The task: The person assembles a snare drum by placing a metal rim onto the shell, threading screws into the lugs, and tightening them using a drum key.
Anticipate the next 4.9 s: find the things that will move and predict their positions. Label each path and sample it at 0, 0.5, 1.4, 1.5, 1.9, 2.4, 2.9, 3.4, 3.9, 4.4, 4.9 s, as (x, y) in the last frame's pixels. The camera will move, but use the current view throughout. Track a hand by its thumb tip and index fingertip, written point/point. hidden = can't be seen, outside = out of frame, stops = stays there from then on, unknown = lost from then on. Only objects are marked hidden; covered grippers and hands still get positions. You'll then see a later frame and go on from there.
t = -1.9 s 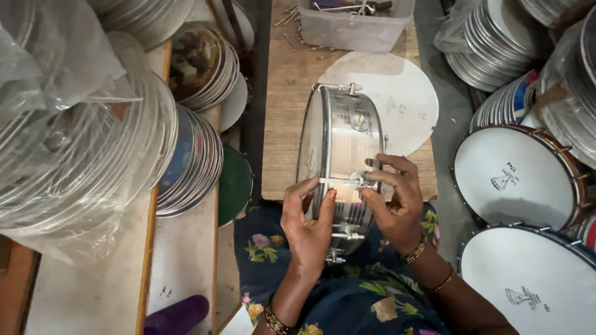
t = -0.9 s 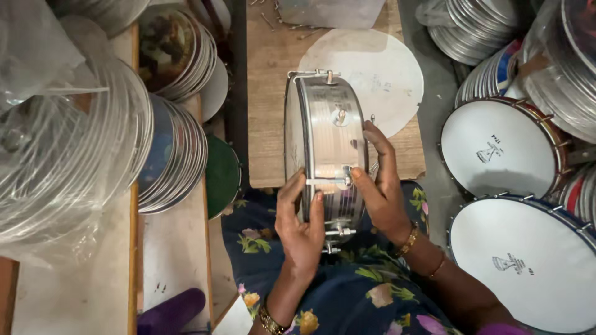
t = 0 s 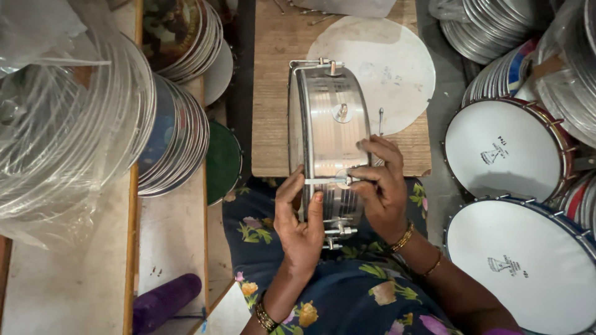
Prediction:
chrome snare drum: (330, 149) (330, 149) (329, 147) (332, 148) (335, 153) (330, 144) (331, 145) (341, 143) (345, 140) (336, 142) (329, 148)
hooked metal tension rod: (381, 121) (381, 121) (381, 121) (381, 121) (381, 121) (381, 121) (381, 121) (381, 121) (383, 124) (385, 128) (389, 98)
left hand: (317, 194)/(302, 177) (319, 197)/(305, 179) (318, 198)/(304, 181) (317, 197)/(300, 178) (319, 142)/(295, 111) (314, 139)/(290, 106) (315, 142)/(295, 109) (327, 148)/(305, 114) (326, 147)/(306, 116) (325, 146)/(305, 114) (323, 145)/(303, 111)
right hand: (350, 182)/(354, 173) (355, 185)/(362, 172) (354, 179)/(355, 176) (352, 180)/(354, 176) (342, 186)/(350, 171) (343, 182)/(351, 170) (343, 178)/(346, 173) (407, 119)/(406, 117) (388, 119)/(377, 105) (395, 126)/(396, 124) (415, 93)/(421, 80)

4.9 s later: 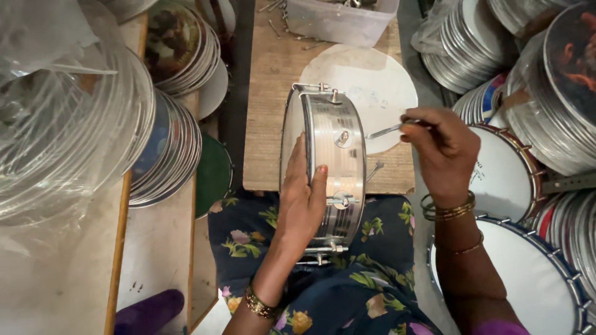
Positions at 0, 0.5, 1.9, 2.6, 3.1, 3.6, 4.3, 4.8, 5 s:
hooked metal tension rod: (386, 131) (340, 138) (333, 140) stops
right hand: (404, 126)/(409, 116) (353, 129)/(355, 113) (362, 140)/(363, 129) (360, 139)/(369, 104) (352, 144)/(353, 136) (353, 137)/(350, 135) (354, 136)/(352, 130) (353, 146)/(353, 132) (355, 144)/(355, 137)

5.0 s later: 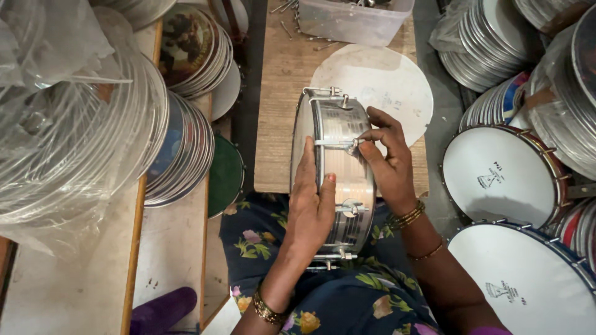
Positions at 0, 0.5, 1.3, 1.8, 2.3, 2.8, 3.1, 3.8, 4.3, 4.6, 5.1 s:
chrome snare drum: (335, 175) (336, 172) (335, 172) (325, 176) (319, 169) (324, 167) (323, 169) (328, 173) (328, 172) (329, 178) (328, 173)
hooked metal tension rod: (335, 143) (336, 143) (333, 139) (309, 126) (297, 116) (304, 115) (303, 117) (329, 136) stops
small steel wrench: hidden hidden hidden (390, 185) (393, 176) (403, 167) (413, 158) (394, 202) (370, 217) (362, 173) (370, 212)
left hand: (330, 175)/(306, 140) (332, 173)/(307, 138) (329, 171)/(304, 136) (302, 155)/(280, 121) (289, 146)/(267, 112) (292, 142)/(271, 109) (297, 152)/(269, 118) (326, 168)/(298, 134) (320, 166)/(291, 131) (326, 172)/(301, 135) (320, 170)/(293, 134)
right hand: (361, 145)/(361, 138) (366, 148)/(363, 138) (361, 136)/(358, 132) (396, 159)/(395, 154) (382, 196)/(377, 182) (388, 189)/(387, 185) (422, 145)/(426, 139) (416, 193)/(422, 187) (381, 223)/(378, 227) (359, 141)/(355, 136) (378, 239)/(382, 246)

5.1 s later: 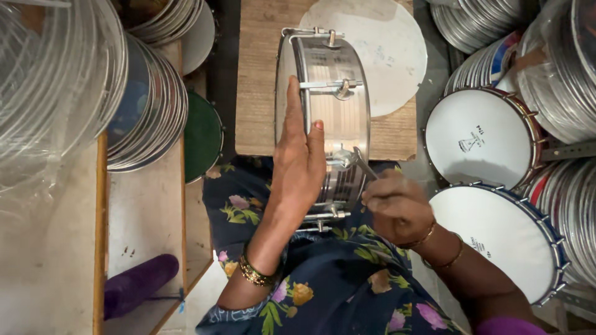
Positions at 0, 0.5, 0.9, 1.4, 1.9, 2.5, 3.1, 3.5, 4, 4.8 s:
small steel wrench: (369, 170) (374, 185) (371, 180) (400, 135) (375, 172) (387, 169) (371, 131) (394, 166) (375, 178) (374, 181)
right hand: (375, 199)/(380, 205) (376, 213)/(387, 215) (380, 194)/(377, 201) (420, 123)/(426, 111) (385, 179)/(387, 176) (391, 168)/(397, 155) (371, 112)/(367, 94) (399, 159)/(409, 143) (383, 183)/(384, 177) (389, 199)/(388, 188)

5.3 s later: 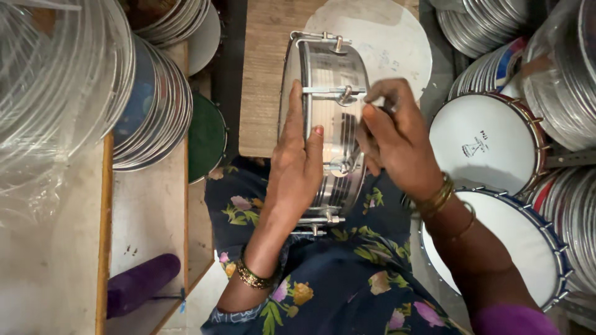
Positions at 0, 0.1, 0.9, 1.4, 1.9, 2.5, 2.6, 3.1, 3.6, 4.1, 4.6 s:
small steel wrench: (367, 135) (364, 143) (366, 133) (371, 183) (362, 135) (381, 171) (367, 142) (385, 170) (365, 141) (375, 182) (355, 139)
right hand: (369, 108)/(368, 103) (372, 109)/(368, 103) (365, 110)/(360, 97) (375, 188)/(375, 187) (361, 106)/(355, 97) (380, 162)/(385, 151) (375, 130)/(376, 115) (389, 162)/(396, 147) (364, 119)/(363, 106) (377, 178)/(387, 165) (348, 109)/(346, 102)

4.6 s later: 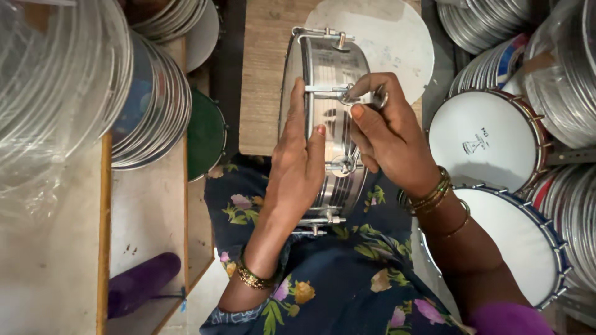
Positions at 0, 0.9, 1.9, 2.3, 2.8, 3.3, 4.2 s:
chrome snare drum: (327, 127) (328, 122) (332, 117) (330, 135) (332, 127) (334, 131) (326, 147)
hooked metal tension rod: (329, 89) (333, 85) (333, 79) (329, 87) (333, 85) (341, 96) (320, 154)
small steel wrench: (363, 134) (372, 137) (382, 137) (373, 137) (376, 174) (378, 137) (372, 172)
left hand: (320, 125)/(296, 80) (322, 124)/(298, 80) (319, 118)/(295, 75) (316, 122)/(291, 76) (322, 122)/(296, 79) (331, 129)/(305, 87) (309, 190)/(280, 151)
right hand: (357, 103)/(354, 95) (371, 111)/(373, 100) (384, 123)/(389, 113) (381, 104)/(379, 96) (371, 179)/(372, 176) (372, 116)/(371, 108) (375, 184)/(378, 182)

